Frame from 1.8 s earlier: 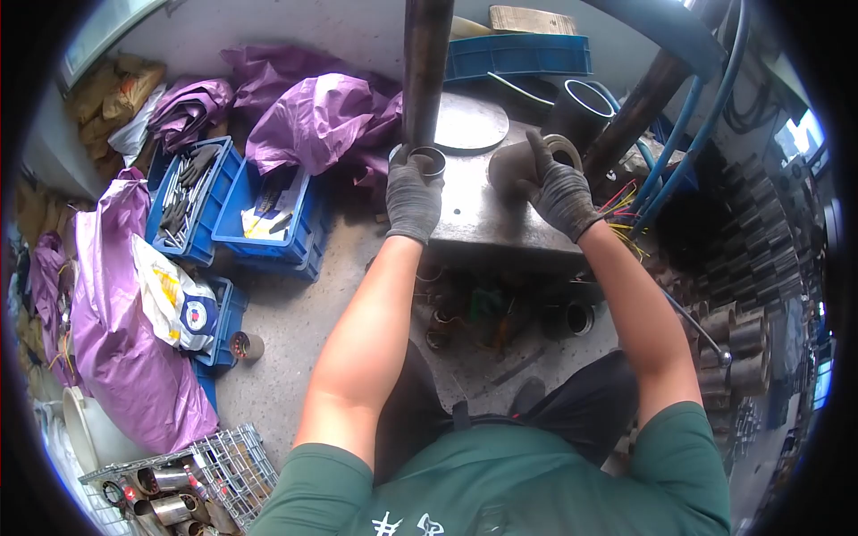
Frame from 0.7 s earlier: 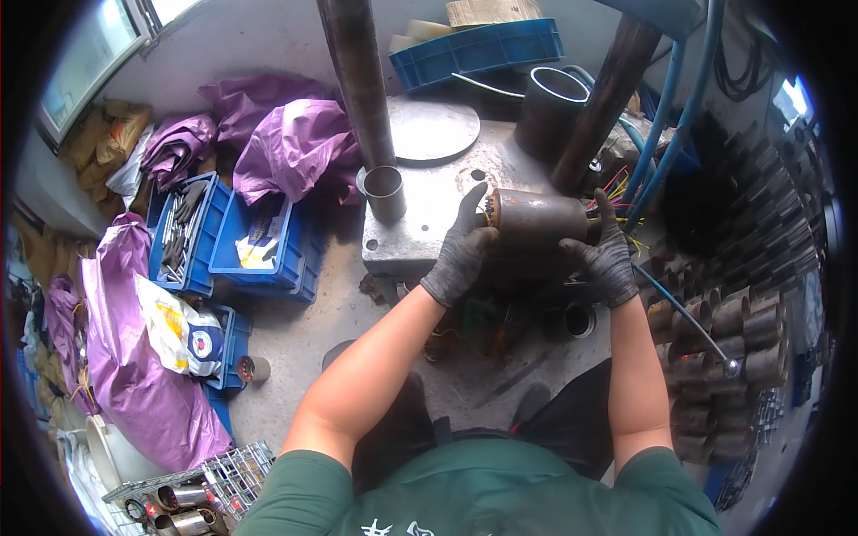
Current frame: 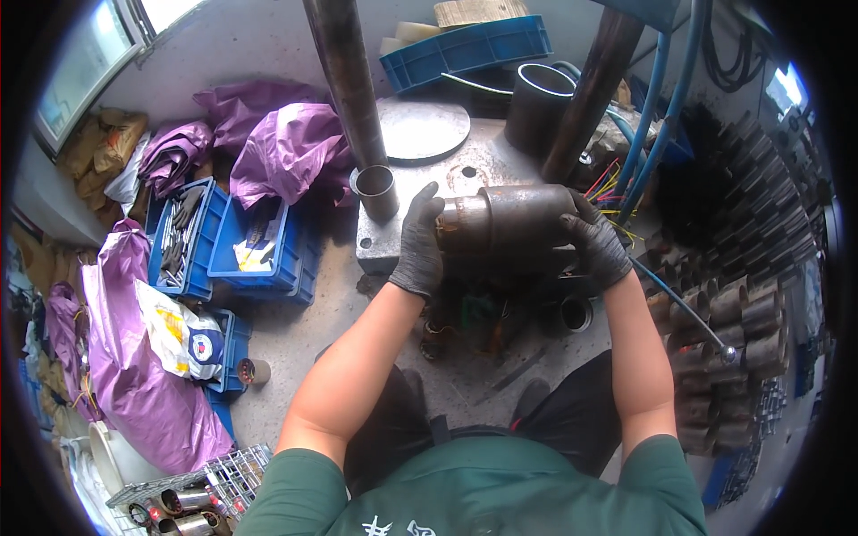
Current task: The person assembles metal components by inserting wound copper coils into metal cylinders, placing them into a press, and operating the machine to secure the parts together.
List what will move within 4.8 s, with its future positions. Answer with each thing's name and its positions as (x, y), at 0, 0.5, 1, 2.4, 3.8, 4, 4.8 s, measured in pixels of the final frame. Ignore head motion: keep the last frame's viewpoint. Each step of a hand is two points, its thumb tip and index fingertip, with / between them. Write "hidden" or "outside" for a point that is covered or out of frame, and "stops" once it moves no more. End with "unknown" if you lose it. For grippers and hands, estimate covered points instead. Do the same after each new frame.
wide dark steel sleeve: (527, 217) (524, 216) (475, 152) stops
thick-walled steel punch cylinder: (466, 222) (410, 232) (421, 232) (493, 214) (476, 231) (493, 198) (515, 223)
copper-wound stator coil: (444, 218) (363, 231) hidden (436, 204) (425, 220) (431, 187) (422, 222)
left hand: (433, 198)/(442, 186) (344, 204)/(365, 204) (363, 208)/(376, 202) (454, 223)/(431, 176) (435, 215)/(416, 196) (449, 206)/(423, 162) (406, 210)/(400, 189)
right hand: (563, 219)/(558, 193) (551, 214)/(550, 201) (503, 199)/(507, 170) (513, 227)/(510, 221) (514, 225)/(503, 221) (529, 211)/(518, 202) (544, 217)/(537, 214)

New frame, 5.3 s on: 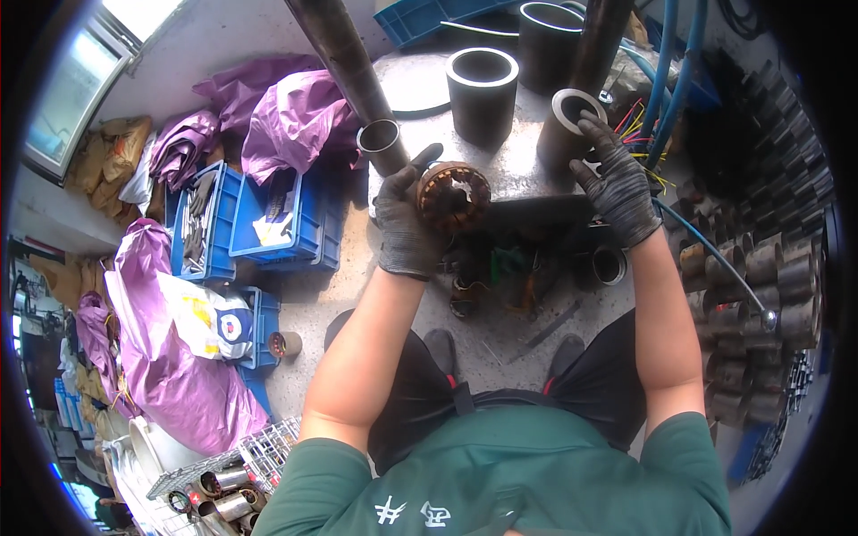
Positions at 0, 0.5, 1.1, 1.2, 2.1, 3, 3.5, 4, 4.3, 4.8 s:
small thin-walled steel tube: (383, 146) (383, 146) (383, 146) (383, 146) (383, 146) (392, 144) (478, 183) (292, 170) (357, 140) (343, 137)
copper-wound stator coil: (452, 196) (476, 217) (501, 263) (500, 267) (523, 201) hidden hidden (576, 448) (556, 471) (536, 465)
left hand: (411, 168)/(442, 149) (436, 183)/(465, 152) (496, 233)/(511, 183) (495, 232)/(506, 185) (441, 195)/(441, 151) (418, 158)/(400, 148) (496, 200)/(477, 193) (291, 156)/(289, 159) (358, 136)/(332, 120) (338, 140)/(315, 124)
right hand: (577, 164)/(583, 122) (540, 207)/(526, 216) (516, 223)/(498, 255) (513, 230)/(499, 253) (540, 223)/(539, 194) (658, 357)/(661, 356) (602, 442)/(603, 445) (576, 464)/(583, 456) (570, 473)/(566, 480) (602, 482)/(591, 481)

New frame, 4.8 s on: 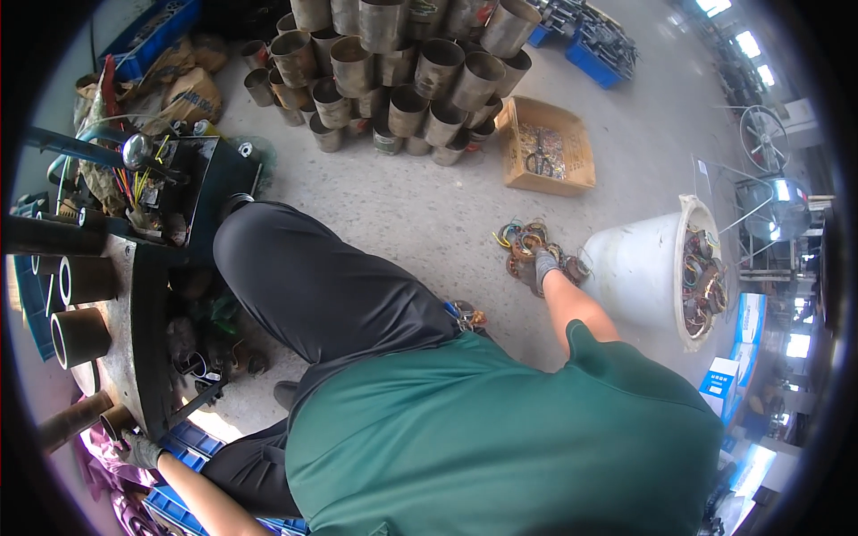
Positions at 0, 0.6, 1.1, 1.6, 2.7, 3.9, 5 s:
labelled steel motor housing: hidden hidden hidden (454, 533) (457, 534) outside (48, 364)
left hand: (123, 421)/(113, 433) (129, 419)/(123, 423) (140, 468)/(135, 463) (370, 468)/(370, 468) (452, 525)/(446, 528) outside (39, 363)/(45, 375)
right hand: (523, 249)/(519, 258) (459, 266)/(456, 262) (309, 133)/(312, 125) (256, 173)/(255, 174) (255, 195)/(259, 189) (223, 336)/(218, 325) (219, 367)/(220, 354)

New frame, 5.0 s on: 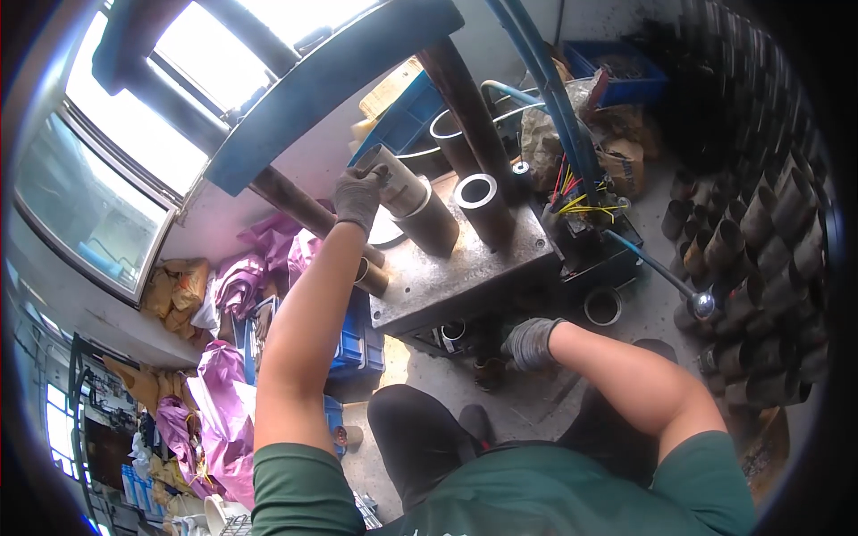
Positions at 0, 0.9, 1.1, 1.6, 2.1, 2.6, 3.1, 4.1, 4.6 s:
thick-walled steel punch cylinder: (484, 210) (484, 210) (484, 210) (484, 210) (500, 216) (450, 269) (372, 144) (380, 134) (387, 133)
labelled steel motor housing: (391, 181) (412, 178) stops
blue press lever with ball knob: (657, 265) (657, 265) (657, 265) (654, 255) (652, 217) (644, 176) (650, 190) (651, 237) (667, 239)
left hand: (381, 166)/(372, 175) (506, 332)/(505, 319) (511, 322)/(511, 307) (516, 269)/(487, 237) (531, 210)/(491, 192) (447, 272)/(428, 245) (376, 115)/(379, 132) (390, 119)/(364, 118) (401, 259)/(369, 277)
right hand: (511, 371)/(515, 362) (538, 269)/(532, 258) (535, 275)/(531, 267) (689, 282)/(692, 269) (650, 167)/(668, 154) (601, 94)/(641, 110) (637, 119)/(641, 117) (667, 227)/(672, 195) (698, 242)/(692, 205)

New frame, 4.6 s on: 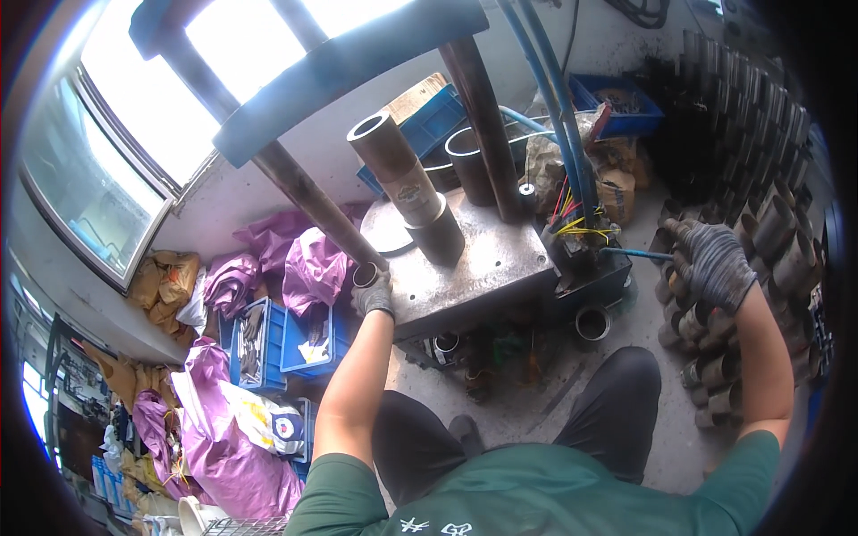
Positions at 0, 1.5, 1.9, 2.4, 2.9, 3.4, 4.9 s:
small thin-walled steel tube: (367, 280) (353, 108) (368, 118) (370, 121) (372, 127) (374, 135) (383, 156)
thick-walled steel punch cylinder: (383, 149) (381, 144) (391, 153) (392, 153) (394, 155) (395, 159) (398, 174)
blue press lever with ball knob: (650, 255) (638, 295) (637, 297) (638, 297) (639, 298) (636, 297) (633, 288)
left hand: (389, 275)/(355, 291) (381, 112)/(350, 120) (393, 131)/(372, 130) (394, 132)/(374, 129) (399, 133)/(372, 129) (403, 138)/(382, 134) (408, 159)/(373, 153)
right hand: (678, 256)/(673, 224) (655, 369)/(663, 358) (649, 365)/(663, 364) (650, 361)/(663, 363) (650, 361)/(665, 362) (648, 361)/(664, 360) (647, 350)/(658, 342)

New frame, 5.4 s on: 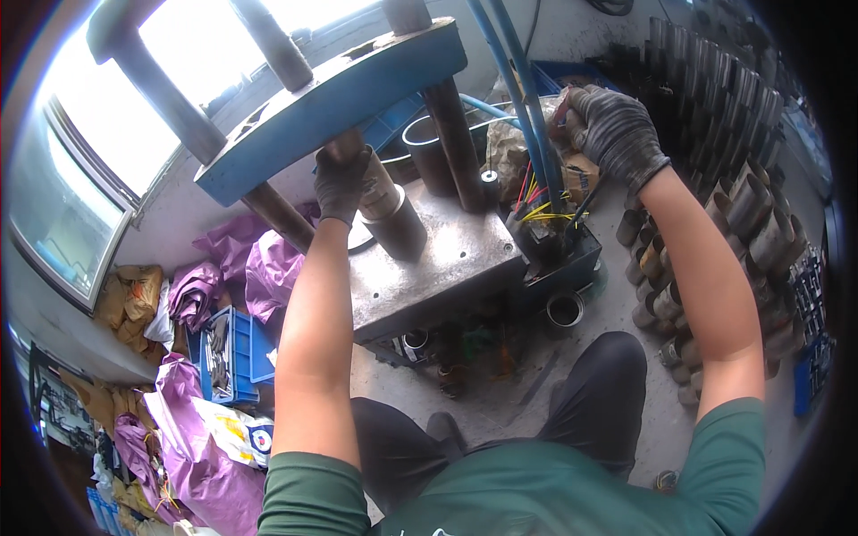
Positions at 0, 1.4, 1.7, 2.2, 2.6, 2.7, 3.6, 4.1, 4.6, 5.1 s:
small thin-walled steel tube: (345, 146) (341, 288) stops
labelled steel motor housing: (375, 189) (364, 185) (363, 182) (376, 261) (378, 307) (382, 309) (443, 316) (459, 318) (561, 294) (666, 386)
blue press lever with ball knob: (590, 198) (587, 200) (599, 201) (609, 251) (622, 256) stops
left hand: (369, 152)/(333, 148) (373, 180)/(338, 167) (375, 170)/(344, 156) (330, 254)/(352, 231) (331, 303)/(365, 275) (329, 306)/(371, 278) (463, 342)/(414, 292) (469, 341)/(432, 291) (467, 357)/(469, 319) (465, 416)/(476, 391)
right hand: (575, 110)/(577, 105) (554, 126)/(585, 129) (581, 140)/(592, 135) (627, 268)/(629, 248) (480, 334)/(469, 314) (471, 324)/(464, 311) (471, 295)/(458, 294) (479, 292)/(468, 300) (580, 287)/(574, 278) (682, 391)/(680, 391)

